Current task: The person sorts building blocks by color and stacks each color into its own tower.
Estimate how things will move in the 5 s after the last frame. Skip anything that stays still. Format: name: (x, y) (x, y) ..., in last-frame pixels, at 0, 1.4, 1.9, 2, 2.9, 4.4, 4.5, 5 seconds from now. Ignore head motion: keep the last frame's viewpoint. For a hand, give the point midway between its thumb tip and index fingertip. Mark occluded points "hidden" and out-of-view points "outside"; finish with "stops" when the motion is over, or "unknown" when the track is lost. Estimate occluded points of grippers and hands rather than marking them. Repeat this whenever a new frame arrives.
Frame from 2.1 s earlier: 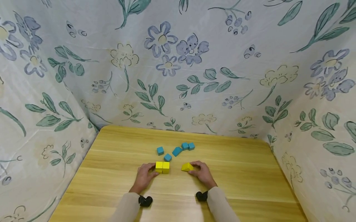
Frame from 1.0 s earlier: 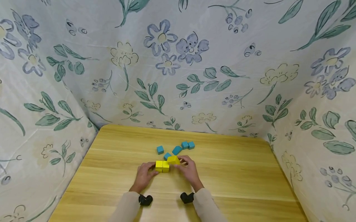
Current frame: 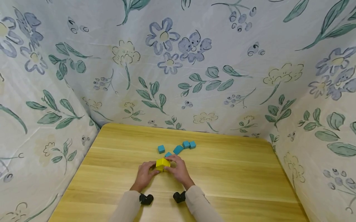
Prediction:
blue cube: (161, 149) (161, 149) (161, 149) (161, 149) (161, 149) (162, 141) (163, 140) (171, 140)
left hand: (161, 168) (161, 167) (158, 168) (156, 167) (161, 151) (162, 143) (163, 141) (171, 141)
right hand: (166, 163) (168, 162) (183, 155) (184, 153) (168, 146) (166, 141) (167, 140) (176, 140)

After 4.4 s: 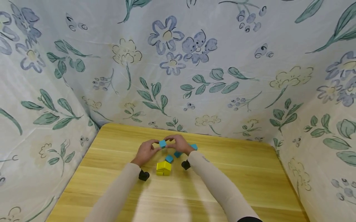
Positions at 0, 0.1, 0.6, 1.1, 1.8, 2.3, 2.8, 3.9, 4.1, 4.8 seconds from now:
blue cube: (162, 144) (164, 142) (173, 143) (181, 156) (186, 175) (186, 179) stops
left hand: (163, 146) (164, 144) (173, 145) (181, 158) (186, 176) (186, 179) stops
right hand: (167, 144) (168, 142) (177, 144) (185, 157) (190, 176) (189, 180) (189, 181) (192, 180) (194, 176) (177, 156)

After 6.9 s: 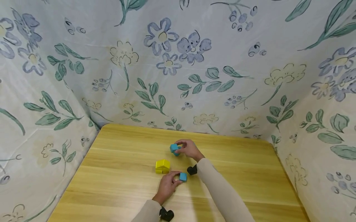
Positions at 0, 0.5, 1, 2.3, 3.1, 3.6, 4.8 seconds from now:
blue cube: (174, 148) (184, 154) (191, 164) (191, 178) stops
right hand: (177, 149) (187, 154) (195, 165) (194, 179) (193, 179) (194, 178) (199, 149)

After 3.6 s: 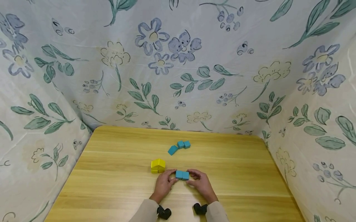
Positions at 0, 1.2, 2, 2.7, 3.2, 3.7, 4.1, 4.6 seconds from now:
blue cube: (187, 144) (187, 144) (187, 145) (188, 148) (189, 152) (190, 159) (190, 162) (186, 165)
right hand: (189, 176) (194, 147) (190, 147) (192, 149) (193, 154) (194, 160) (193, 164) (189, 167)

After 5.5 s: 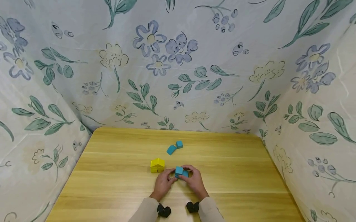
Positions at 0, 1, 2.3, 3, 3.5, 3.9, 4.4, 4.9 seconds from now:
right hand: (182, 172) (183, 173) (185, 172) (195, 157) (189, 147) (185, 145) (182, 145) (182, 147)

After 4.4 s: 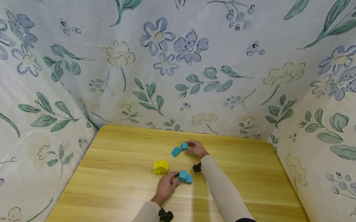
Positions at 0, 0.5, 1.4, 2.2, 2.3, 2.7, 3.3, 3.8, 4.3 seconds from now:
blue cube: (185, 146) (185, 148) (187, 150) (191, 158) (192, 159) (193, 164) (192, 172) (191, 176) (191, 176)
right hand: (188, 148) (187, 149) (190, 151) (194, 158) (195, 159) (195, 164) (195, 173) (193, 177) (193, 178)

